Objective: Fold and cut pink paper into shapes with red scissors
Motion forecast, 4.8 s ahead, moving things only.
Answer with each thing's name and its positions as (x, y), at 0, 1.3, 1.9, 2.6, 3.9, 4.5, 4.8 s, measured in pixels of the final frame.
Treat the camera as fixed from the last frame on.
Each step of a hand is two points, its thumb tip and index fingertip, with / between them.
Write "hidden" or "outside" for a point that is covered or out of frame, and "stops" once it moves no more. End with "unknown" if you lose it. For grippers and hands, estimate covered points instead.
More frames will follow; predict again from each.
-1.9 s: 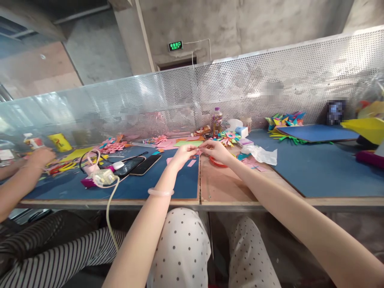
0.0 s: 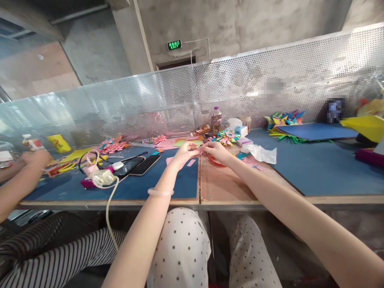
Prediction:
left hand: (200, 151)/(197, 145) (202, 154)/(201, 150) (201, 154)/(198, 147) (202, 152)/(202, 151) (200, 152)/(200, 149) stops

